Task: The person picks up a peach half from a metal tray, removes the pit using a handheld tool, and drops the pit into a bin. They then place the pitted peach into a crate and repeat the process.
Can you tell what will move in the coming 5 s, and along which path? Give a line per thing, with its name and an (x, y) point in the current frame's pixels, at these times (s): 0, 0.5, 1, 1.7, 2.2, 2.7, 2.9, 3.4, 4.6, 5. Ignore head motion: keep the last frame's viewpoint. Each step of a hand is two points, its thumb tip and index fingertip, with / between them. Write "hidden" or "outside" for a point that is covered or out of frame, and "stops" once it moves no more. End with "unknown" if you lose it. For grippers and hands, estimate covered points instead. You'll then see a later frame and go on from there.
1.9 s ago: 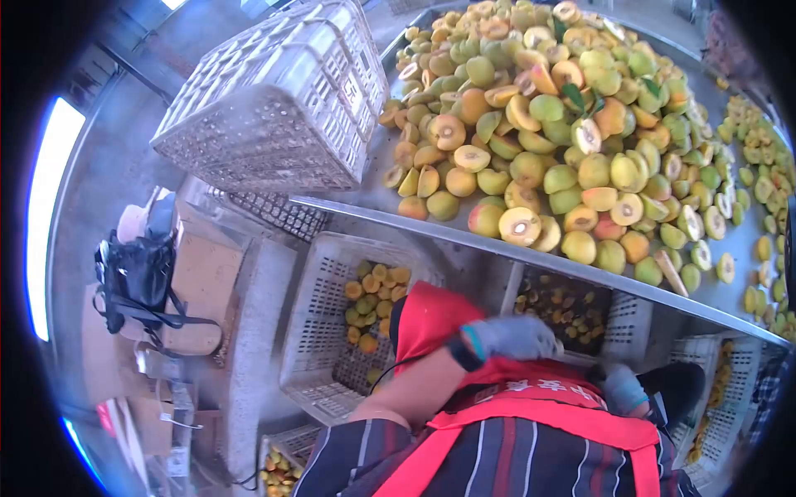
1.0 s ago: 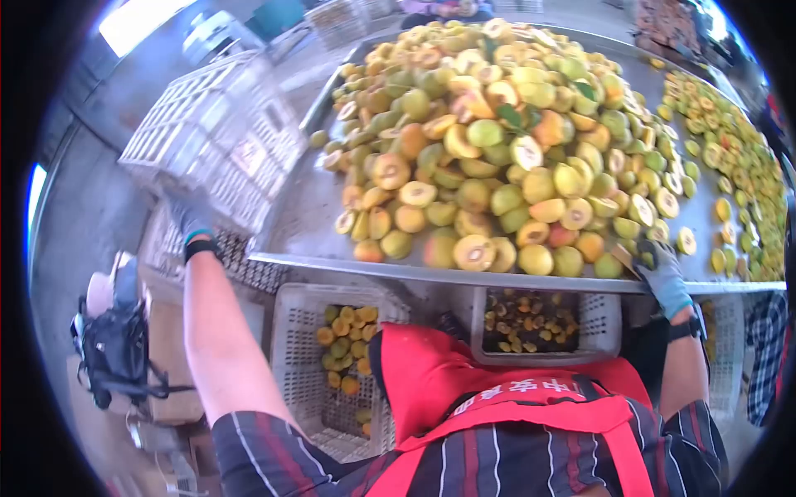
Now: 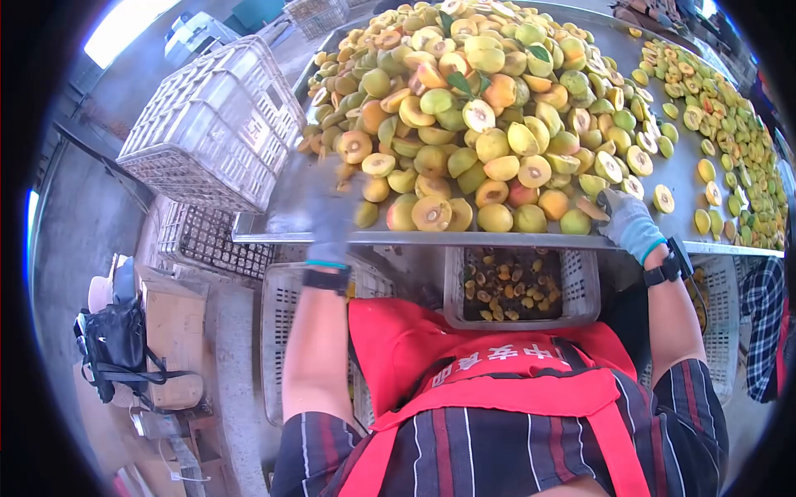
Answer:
wooden-handled pitting knife: (593, 210) (569, 235) (536, 263) (521, 276) (525, 278) (521, 285) (529, 281) (532, 278) (535, 248) (528, 252)
yellow peach half: (432, 214) (480, 214) (494, 256) (504, 262) (502, 245) (521, 271) (529, 258) (401, 245) hidden hidden
yellow peach half: (459, 215) (459, 215) (459, 215) (459, 215) (459, 215) (459, 215) (459, 215) (459, 215) (505, 240) (498, 247)
left hand: (358, 177)/(339, 159) (499, 212)/(478, 202) (480, 238)/(499, 227) (503, 238)/(509, 222) (525, 237)/(527, 223) (541, 256)/(545, 256) (536, 237)/(547, 238) (417, 237)/(404, 213) (502, 225)/(517, 218) (487, 227)/(514, 215)
right hand: (603, 224)/(605, 199) (584, 228)/(558, 227) (536, 271)/(531, 267) (515, 275)/(510, 293) (521, 292)/(517, 293) (518, 305)/(522, 306) (528, 317)/(528, 323) (530, 293)/(531, 295) (553, 250)/(538, 249) (529, 270)/(533, 253)

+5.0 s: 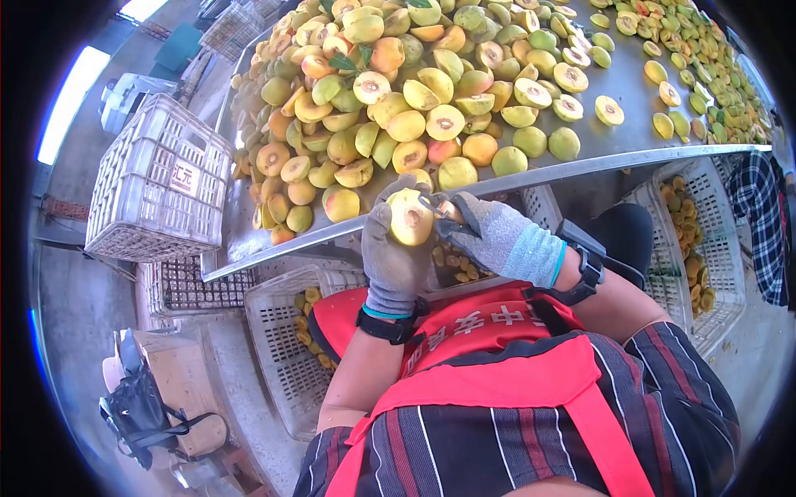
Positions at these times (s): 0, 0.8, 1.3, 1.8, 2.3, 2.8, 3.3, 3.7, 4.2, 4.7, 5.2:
wooden-handled pitting knife: (449, 211) (461, 212) (460, 208) (442, 233) (448, 244) (465, 240) (496, 263) (486, 243) (451, 231) (453, 250) (449, 257)
yellow peach half: (409, 216) (401, 213) (410, 221) (420, 211) (439, 220) (435, 192) hidden hidden hidden hidden hidden
red-blushed yellow peach half: (341, 204) (341, 204) (341, 204) (341, 204) (341, 204) (341, 204) (341, 204) (355, 198) (415, 225) (423, 221) (440, 228)
left hand: (375, 203)/(410, 179) (365, 200)/(394, 171) (374, 215)/(408, 191) (395, 203)/(411, 177) (445, 201)/(458, 197) (407, 171)/(434, 158) (326, 212)/(303, 205) (341, 202)/(355, 174) (392, 216)/(411, 190) (436, 217)/(439, 196) (431, 212)/(455, 199)
right hand: (443, 233)/(450, 211) (440, 221)/(440, 210) (454, 230)/(460, 200) (435, 260)/(438, 231) (441, 265)/(446, 256) (459, 261)/(466, 273) (481, 243)/(491, 270) (469, 240)/(477, 265) (440, 246)/(447, 241) (441, 268)/(444, 260) (440, 284)/(450, 289)

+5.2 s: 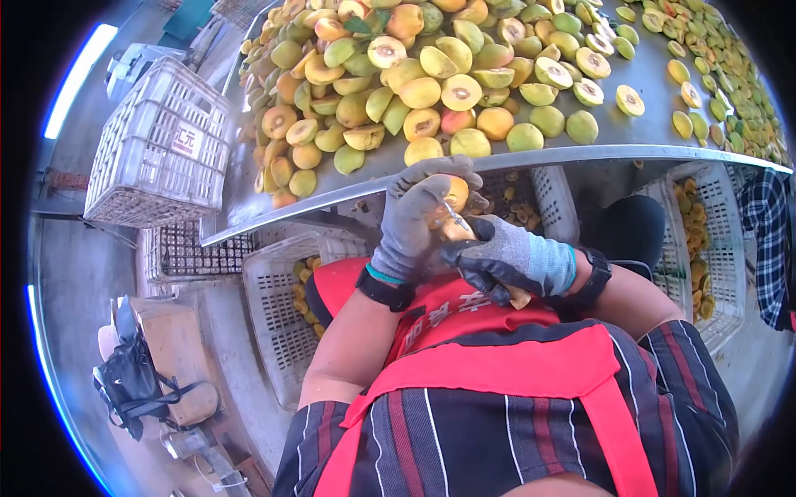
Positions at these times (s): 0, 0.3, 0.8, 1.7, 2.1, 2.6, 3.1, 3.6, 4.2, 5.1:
wooden-handled pitting knife: (458, 229) (464, 220) (490, 222) (485, 205) (497, 204) (515, 202) (528, 188) (513, 181) (465, 199) (465, 225)
red-blushed yellow peach half: (450, 198) (449, 182) (286, 227) hidden hidden hidden hidden hidden hidden hidden
yellow peach half: (423, 152) (423, 152) (423, 152) (423, 152) (423, 152) (423, 152) (427, 149) (417, 174) (436, 188) (455, 205)
left hand: (443, 179)/(468, 168) (423, 157)/(453, 144) (265, 216)/(275, 205) (337, 254)/(351, 253) (336, 252)/(348, 250) (301, 222)/(302, 226) (439, 158)/(412, 135) (372, 155)/(429, 144) (418, 171)/(436, 155) (445, 177)/(464, 181)
right hand: (447, 256)/(457, 263) (453, 236)/(461, 256) (486, 245)/(491, 229) (480, 219)/(491, 216) (490, 220)/(500, 223) (506, 218)/(517, 210) (528, 206)/(539, 197) (504, 201)/(497, 186) (455, 229)/(456, 205) (468, 249)/(468, 220)

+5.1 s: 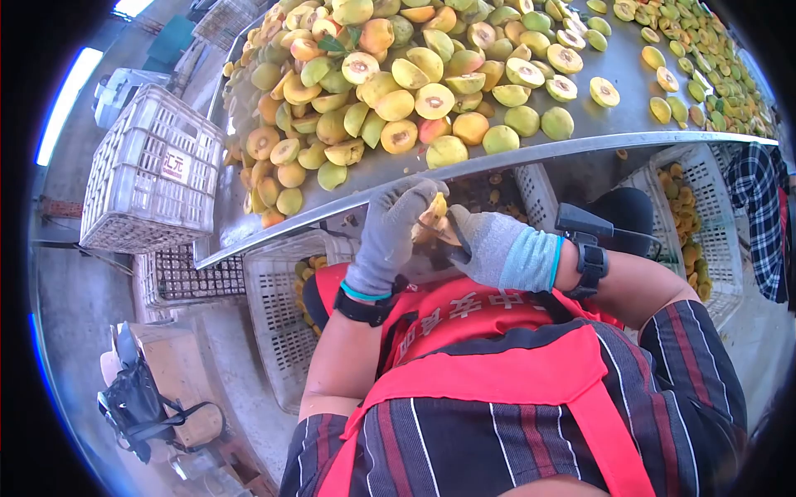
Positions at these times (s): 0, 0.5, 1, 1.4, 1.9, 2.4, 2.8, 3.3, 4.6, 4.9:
wooden-handled pitting knife: (444, 230) (449, 232) (469, 221) (488, 216) (489, 199) (448, 202) (438, 224) (437, 230) (448, 228) (448, 225)
yellow peach half: (432, 211) (436, 207) (319, 219) hidden hidden hidden hidden hidden hidden hidden
yellow-green peach half: (446, 153) (446, 153) (446, 153) (449, 151) (392, 149) (407, 201) (417, 203) (426, 200) (438, 191) (445, 182)
left hand: (419, 185)/(438, 188) (433, 186)/(454, 189) (291, 200)/(314, 189) (435, 148)/(417, 136) (375, 147)/(399, 121) (366, 181)/(396, 158) (382, 183)/(406, 164) (419, 183)/(426, 171) (420, 170)/(435, 153) (418, 166)/(432, 144)
right hand: (448, 254)/(447, 225) (441, 268)/(451, 267) (471, 243)/(481, 240) (486, 235)/(500, 232) (481, 208)/(481, 226) (444, 222)/(445, 211) (429, 247)/(429, 215) (427, 260)/(435, 256) (436, 251)/(446, 263) (442, 244)/(452, 256)

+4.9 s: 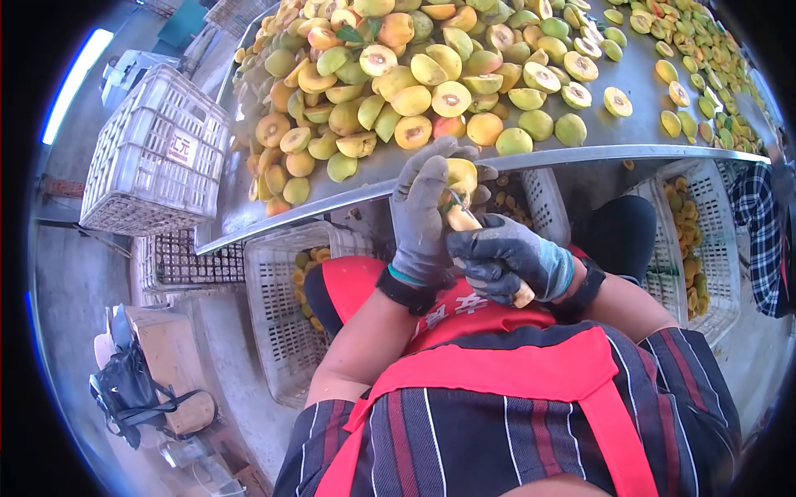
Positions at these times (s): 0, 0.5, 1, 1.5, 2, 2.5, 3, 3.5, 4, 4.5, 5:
wooden-handled pitting knife: (464, 222) (494, 229) (488, 223) (483, 213) (454, 194) (452, 207) (452, 210) (455, 212) (456, 225) (462, 217) (465, 218)
green peach half: (341, 166) (341, 166) (350, 176) (351, 160) (421, 185) (428, 192) (429, 193) (425, 193) (434, 201) (433, 186) (447, 197)
left hand: (438, 162)/(452, 141) (283, 214)/(274, 206) (351, 173)/(326, 164) (366, 167)/(344, 154) (387, 165)/(427, 151) (409, 167)/(429, 155) (407, 172)/(428, 155) (400, 190)/(421, 154) (419, 185)/(439, 168) (433, 173)/(449, 158) (435, 171)/(452, 166)
right hand: (458, 241)/(466, 254) (483, 249)/(490, 249) (475, 243)/(481, 246) (469, 234)/(474, 235) (443, 212)/(448, 199) (437, 227)/(436, 213) (438, 234)/(441, 206) (438, 233)/(434, 228) (446, 267)/(444, 258) (444, 241)/(445, 213) (454, 234)/(456, 204)

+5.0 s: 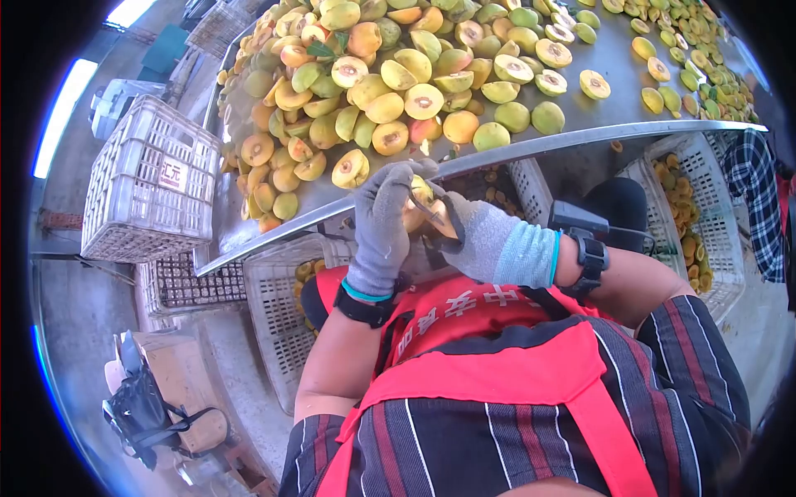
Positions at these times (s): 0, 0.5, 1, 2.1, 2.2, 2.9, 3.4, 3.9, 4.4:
wooden-handled pitting knife: (438, 217) (446, 222) (450, 220) (450, 220) (449, 216) (452, 186) (427, 205) (424, 221) (445, 219)
green peach half: (417, 199) (411, 196) (434, 199) (435, 198) (433, 193) (384, 199) (392, 209) (405, 209) (428, 201)
left hand: (403, 175)/(421, 168) (427, 182)/(424, 162) (424, 170)/(442, 170) (434, 167)/(452, 178) (428, 163)/(447, 169) (344, 190)/(401, 170) (358, 195)/(398, 180) (378, 186)/(406, 179) (422, 173)/(442, 188)
right hand: (429, 235)/(427, 205) (430, 253)/(428, 238) (435, 240)/(430, 218) (445, 258)/(449, 261) (440, 255)/(440, 251) (433, 210)/(430, 193) (424, 230)/(426, 198) (418, 244)/(420, 220) (438, 248)/(440, 233)

